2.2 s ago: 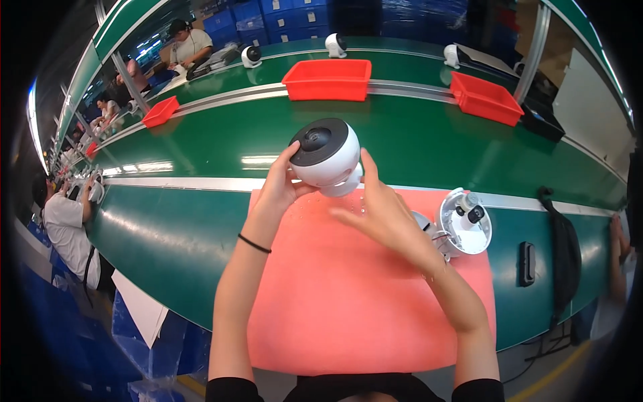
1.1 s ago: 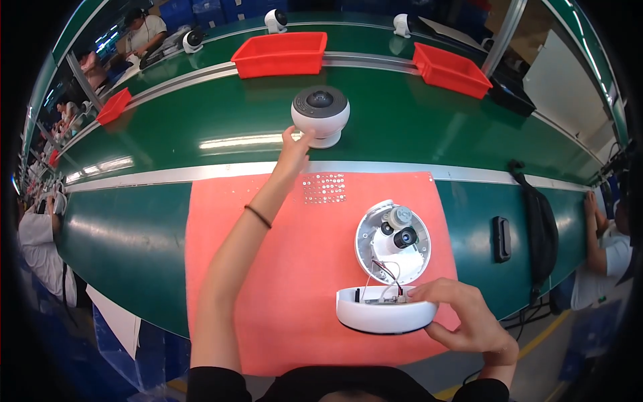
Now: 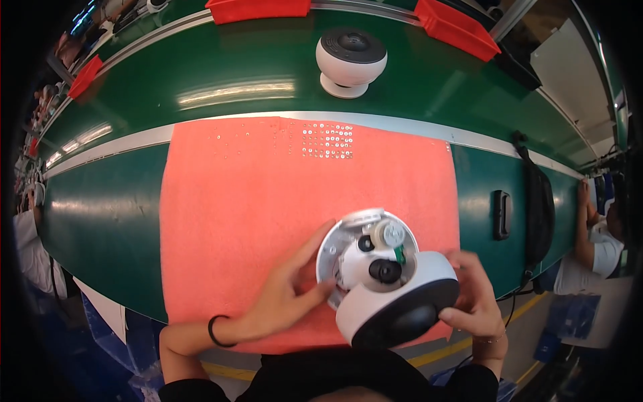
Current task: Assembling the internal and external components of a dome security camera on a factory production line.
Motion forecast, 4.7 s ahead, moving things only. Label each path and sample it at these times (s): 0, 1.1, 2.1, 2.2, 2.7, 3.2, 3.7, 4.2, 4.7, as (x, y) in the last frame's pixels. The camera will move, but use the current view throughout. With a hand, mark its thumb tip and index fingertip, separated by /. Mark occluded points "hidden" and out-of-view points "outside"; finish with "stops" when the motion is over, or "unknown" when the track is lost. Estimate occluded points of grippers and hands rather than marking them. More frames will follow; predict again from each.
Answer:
white camera body with lens and stand: (366, 257) (336, 285) (341, 279) (338, 281) (338, 284) (331, 214) (275, 59) (310, 89) (343, 211)
black-faced white camera front cover: (399, 303) (353, 322) (349, 304) (346, 306) (345, 311) (348, 265) (231, 104) (294, 97) (359, 216)
left hand: (334, 281)/(329, 224) (328, 358)/(293, 317) (327, 335)/(272, 321) (321, 334)/(270, 321) (327, 334)/(317, 276) (330, 291)/(292, 189) (176, 91)/(226, 56) (247, 90)/(260, 83) (335, 274)/(287, 183)
right hand: (438, 318)/(443, 262) (394, 332)/(400, 298) (358, 347)/(359, 311) (361, 343)/(355, 321) (368, 317)/(357, 259) (340, 286)/(359, 185) (256, 147)/(325, 33) (329, 99)/(347, 69) (378, 261)/(394, 156)

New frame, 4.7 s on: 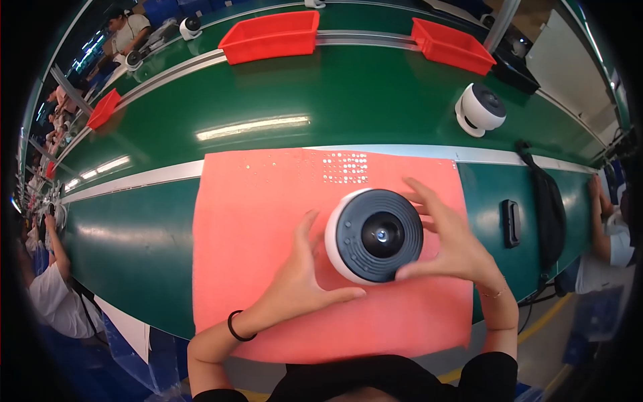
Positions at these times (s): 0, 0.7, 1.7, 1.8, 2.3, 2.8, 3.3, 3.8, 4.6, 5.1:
black-faced white camera front cover: (378, 235) (370, 278) (369, 324) (371, 323) (374, 316) (375, 315) (381, 313) (382, 309) (380, 326) (370, 348)
left hand: (359, 289)/(314, 212) (324, 316)/(285, 244) (336, 331)/(329, 305) (334, 332)/(329, 306) (341, 330)/(333, 305) (348, 325)/(339, 302) (351, 324)/(348, 304) (350, 331)/(348, 305) (350, 335)/(340, 318) (347, 343)/(334, 327)
right hand: (397, 273)/(405, 181) (386, 318)/(389, 254) (401, 329)/(405, 304) (399, 334)/(405, 302) (396, 338)/(399, 293) (398, 335)/(400, 303) (397, 337)/(404, 300) (397, 327)/(403, 293) (401, 336)/(408, 301) (416, 338)/(390, 330)

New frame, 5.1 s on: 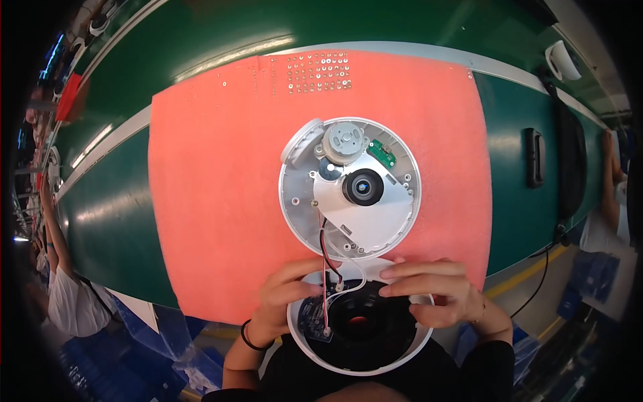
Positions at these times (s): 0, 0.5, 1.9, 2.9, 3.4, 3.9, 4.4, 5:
white camera body with lens and stand: (350, 188) (350, 188) (317, 194) (330, 179) (342, 183) (344, 182) (344, 188) (349, 182)
black-faced white camera front cover: (360, 318) (367, 327) (390, 193) (356, 211) (361, 214) (365, 219) (358, 213) (362, 201)
left hand: (330, 311)/(311, 293) (323, 304)/(318, 307) (322, 246)/(319, 232) (328, 254)/(294, 207) (338, 251)/(275, 250) (343, 260)/(279, 266) (339, 252)/(277, 259) (327, 239)/(268, 242)
right hand: (419, 300)/(386, 294) (419, 312)/(373, 275) (443, 187)/(416, 152) (409, 203)/(389, 163) (401, 152)/(421, 170) (399, 165)/(416, 163) (403, 145)/(418, 162) (402, 134)/(425, 158)

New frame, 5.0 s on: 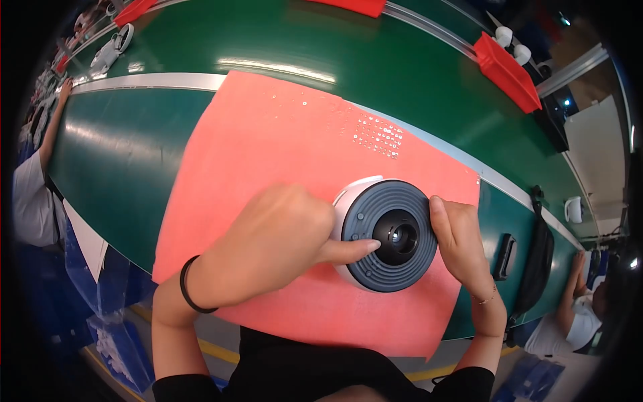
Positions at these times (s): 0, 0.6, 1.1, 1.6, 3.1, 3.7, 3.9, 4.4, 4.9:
white camera body with lens and stand: (374, 223) (366, 223) (374, 211) (366, 228) (448, 160) outside outside (453, 36) (445, 71)
black-faced white camera front cover: (389, 235) (364, 236) (388, 215) (385, 234) (441, 220) (332, 47) (343, 43) (431, 31) (453, 58)
left hand: (356, 253)/(305, 239) (359, 252)/(300, 232) (355, 260)/(298, 237) (352, 278)/(324, 217) (360, 237)/(363, 145) (264, 34)/(313, 24) (278, 27)/(320, 27) (320, 29)/(352, 51) (324, 41)/(345, 53)
right hand: (430, 201)/(434, 224) (429, 202)/(433, 226) (428, 210)/(426, 227) (424, 235)/(424, 238) (388, 219)/(427, 152) (336, 110)/(418, 33) (328, 100)/(413, 44) (412, 68)/(380, 70) (424, 77)/(418, 83)

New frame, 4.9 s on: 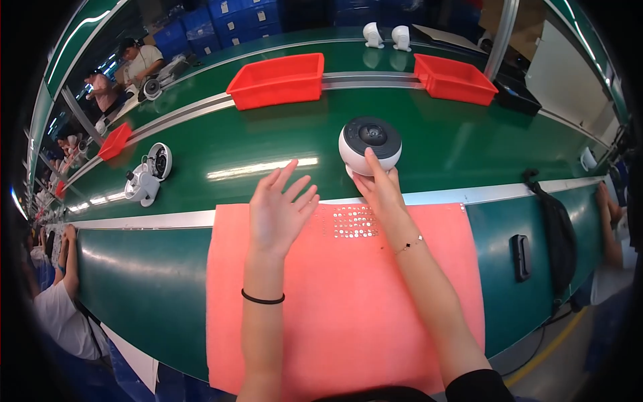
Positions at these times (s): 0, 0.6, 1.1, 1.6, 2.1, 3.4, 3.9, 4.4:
white camera body with lens and stand: (369, 156) (424, 146) stops
black-faced white camera front cover: (372, 138) (438, 128) stops
left hand: (274, 169)/(299, 162) (244, 180)/(255, 159) (357, 311)/(377, 242) (369, 302)/(373, 257) (369, 278)/(367, 261) (351, 290)/(352, 265) (326, 276)/(332, 271) (175, 184)/(165, 200)
right hand: (371, 148)/(374, 149) (452, 145)/(450, 152) (349, 159)/(348, 151) (326, 227)/(324, 223) (348, 224)/(345, 220) (341, 247)/(333, 246) (329, 248)/(320, 247) (320, 249)/(312, 249)

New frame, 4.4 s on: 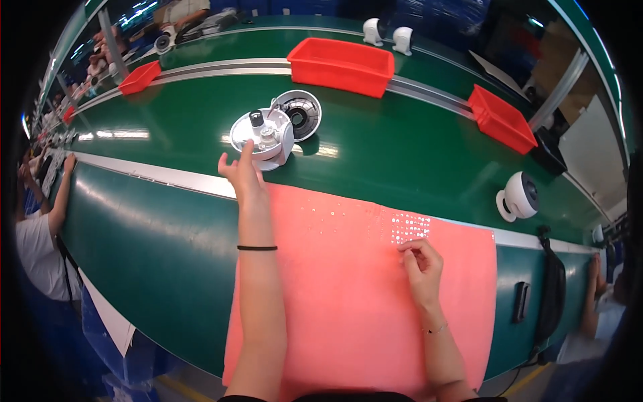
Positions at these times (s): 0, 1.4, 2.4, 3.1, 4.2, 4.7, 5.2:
white camera body with lens and stand: (261, 138) (334, 295) (337, 318) (330, 304) (338, 307) stops
black-faced white camera front cover: (297, 115) (375, 320) (316, 330) (336, 314) (344, 322) (341, 322) (344, 327)
left hand: (251, 142)/(224, 155) (378, 272)/(377, 274) (306, 361)/(304, 339) (305, 344)/(307, 324) (311, 355)/(284, 340) stops
right hand: (408, 252)/(402, 250) (423, 326)/(417, 283) (413, 366)/(411, 329) (396, 323)/(391, 284) (379, 319)/(380, 291) (371, 322)/(373, 284) (363, 338)/(359, 288)

